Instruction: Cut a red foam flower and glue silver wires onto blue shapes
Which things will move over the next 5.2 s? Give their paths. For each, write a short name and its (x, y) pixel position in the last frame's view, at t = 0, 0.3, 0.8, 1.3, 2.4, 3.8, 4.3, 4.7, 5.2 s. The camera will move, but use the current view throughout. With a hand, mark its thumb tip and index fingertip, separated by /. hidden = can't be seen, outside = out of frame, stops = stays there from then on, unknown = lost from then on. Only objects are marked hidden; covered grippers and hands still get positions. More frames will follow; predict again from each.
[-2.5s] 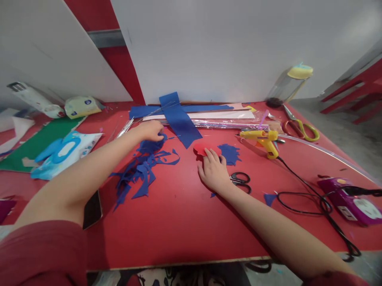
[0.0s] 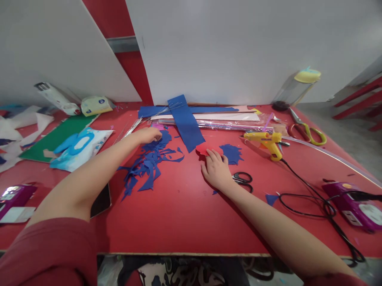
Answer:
pile of blue foam scraps: (145, 166) (145, 166) (145, 166) (145, 166) (145, 166) (163, 141) stops
blue foam flower shape: (160, 140) (160, 140) (160, 140) (157, 110) (189, 183) (195, 180) stops
blue foam flower shape: hidden hidden hidden hidden hidden (177, 180) (183, 187) (171, 164) (158, 161)
left hand: (155, 140)/(157, 142) (150, 132)/(154, 129) (159, 140)/(155, 137) (151, 110)/(152, 108) (176, 179)/(181, 175) (175, 157)/(175, 150) (191, 184)/(193, 174) (165, 164)/(174, 157) (198, 238)/(207, 219)
right hand: (203, 163)/(204, 157) (203, 163)/(204, 156) (203, 163)/(204, 157) (204, 163)/(203, 155) (202, 166)/(200, 169) (204, 163)/(206, 168) (210, 161)/(207, 160) (208, 163)/(204, 161) (205, 166)/(200, 165)

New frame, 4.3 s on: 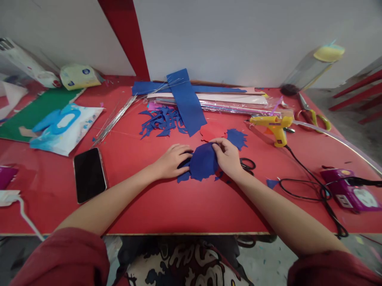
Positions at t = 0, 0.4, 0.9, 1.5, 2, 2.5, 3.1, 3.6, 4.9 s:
blue foam flower shape: (203, 161) (201, 161) (201, 163) (204, 145) (200, 161) (190, 154) stops
blue foam flower shape: (184, 171) (171, 147) (154, 138) stops
blue foam flower shape: hidden hidden hidden (172, 149) (170, 148) (161, 148) stops
blue foam flower shape: hidden hidden hidden hidden hidden hidden (164, 147) (174, 166) (197, 187)
left hand: (192, 169)/(194, 158) (165, 147)/(173, 140) (199, 220)/(208, 202) (185, 179)/(187, 166) (174, 166)/(175, 157) (166, 156)/(170, 157) (157, 146)/(153, 145) (171, 157)/(167, 144) (193, 187)/(199, 170)
right hand: (214, 144)/(210, 144) (211, 147)/(207, 144) (208, 150)/(202, 149) (220, 142)/(218, 138) (211, 149)/(205, 145) (205, 155)/(200, 154) (203, 156)/(198, 156) (205, 158)/(198, 156) (201, 160)/(196, 159)

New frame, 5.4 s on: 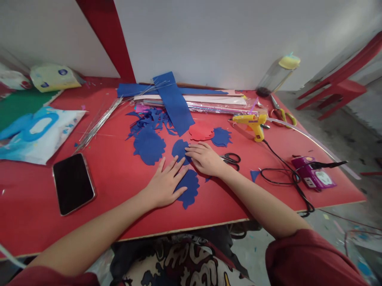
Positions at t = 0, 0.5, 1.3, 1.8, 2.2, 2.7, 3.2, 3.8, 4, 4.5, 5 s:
small black scissors: (229, 160) (229, 160) (229, 160) (229, 160) (229, 160) (229, 160) (229, 160) (229, 160) (229, 160) (223, 159) (206, 158)
thin silver wire: hidden hidden hidden hidden hidden (169, 93) (219, 128) (199, 165) (174, 167) (165, 160) (160, 159)
left hand: (186, 187)/(189, 167) (185, 184)/(186, 166) (183, 183)/(186, 167) (184, 182)/(186, 167) (184, 183)/(186, 168) (183, 183)/(185, 167) (173, 174)/(176, 160) (166, 165)/(168, 152) (161, 168)/(166, 164) (154, 168)/(157, 166) (149, 168)/(147, 172)
right hand: (193, 158)/(185, 156) (192, 141)/(188, 138) (173, 95)/(171, 93) (173, 96)/(172, 94) (171, 95)/(168, 94) (175, 98)/(174, 102) (258, 113)/(241, 120) (258, 177)/(236, 178) (242, 168)/(226, 168) (234, 164)/(229, 160) (210, 164)/(209, 157)

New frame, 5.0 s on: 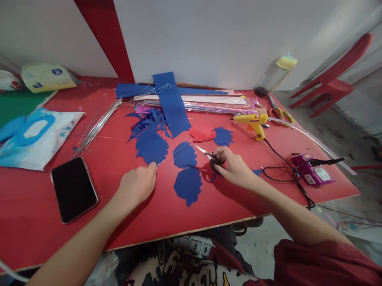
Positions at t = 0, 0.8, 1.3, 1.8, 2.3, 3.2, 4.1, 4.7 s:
small black scissors: (211, 158) (200, 154) (203, 165) (193, 161) (191, 160) stops
thin silver wire: (164, 160) (164, 167) (165, 167) (164, 168) (163, 168) (164, 166) (175, 160) (174, 161)
left hand: (153, 170)/(151, 175) (153, 175)/(152, 179) (155, 174)/(153, 180) (155, 172)/(153, 180) (153, 174)/(152, 184) (157, 172)/(154, 179) (167, 169)/(172, 162) (161, 173)/(169, 166)
right hand: (216, 164)/(214, 158) (205, 162)/(202, 151) (198, 163)/(207, 171) (186, 159)/(197, 167) (184, 159)/(197, 166) (179, 165)/(194, 167) (183, 159)/(196, 168) (180, 169)/(193, 170)

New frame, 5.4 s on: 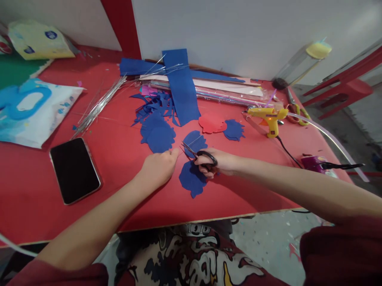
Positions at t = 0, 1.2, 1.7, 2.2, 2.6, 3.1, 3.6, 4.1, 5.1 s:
small black scissors: (198, 156) (193, 147) (203, 152) (208, 151) (210, 153) (208, 153) (205, 154) (202, 152) (201, 158)
thin silver wire: (180, 150) (164, 99) (164, 120) (189, 136) (194, 141) (194, 142) (192, 142) (189, 140) (188, 141)
left hand: (170, 159)/(171, 158) (207, 147)/(206, 156) (193, 143)/(192, 144) (184, 144)/(186, 145) (186, 150)/(192, 147) (186, 154)/(192, 148) (184, 154)/(189, 150) (178, 151)/(180, 148) (177, 150)/(178, 147)
right hand: (193, 165)/(203, 166) (192, 157)/(195, 159) (199, 156)/(205, 156) (193, 152)/(204, 149) (203, 147)/(204, 158) (200, 150)/(202, 160) (199, 161)/(202, 159) (196, 161)/(202, 159) (191, 152)/(202, 164)

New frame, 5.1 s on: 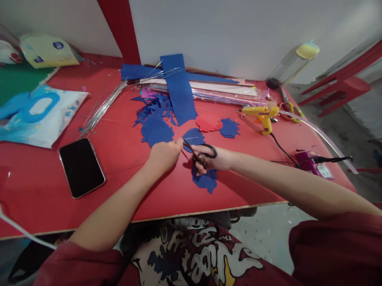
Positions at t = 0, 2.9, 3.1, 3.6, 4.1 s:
small black scissors: (196, 153) (235, 68) stops
large yellow and red scissors: (289, 107) (373, 83) (309, 137) (235, 171) (221, 171)
thin silver wire: (186, 139) (187, 143) (186, 135) (186, 118) (192, 122)
left hand: (175, 148)/(177, 145) (176, 147)/(178, 146) (177, 138)/(181, 138) (177, 124)/(180, 125) (184, 133)/(182, 139)
right hand: (187, 148)/(198, 159) (344, 105)/(343, 114) (288, 166)/(284, 156) (248, 178)/(228, 186) (236, 175)/(212, 184)

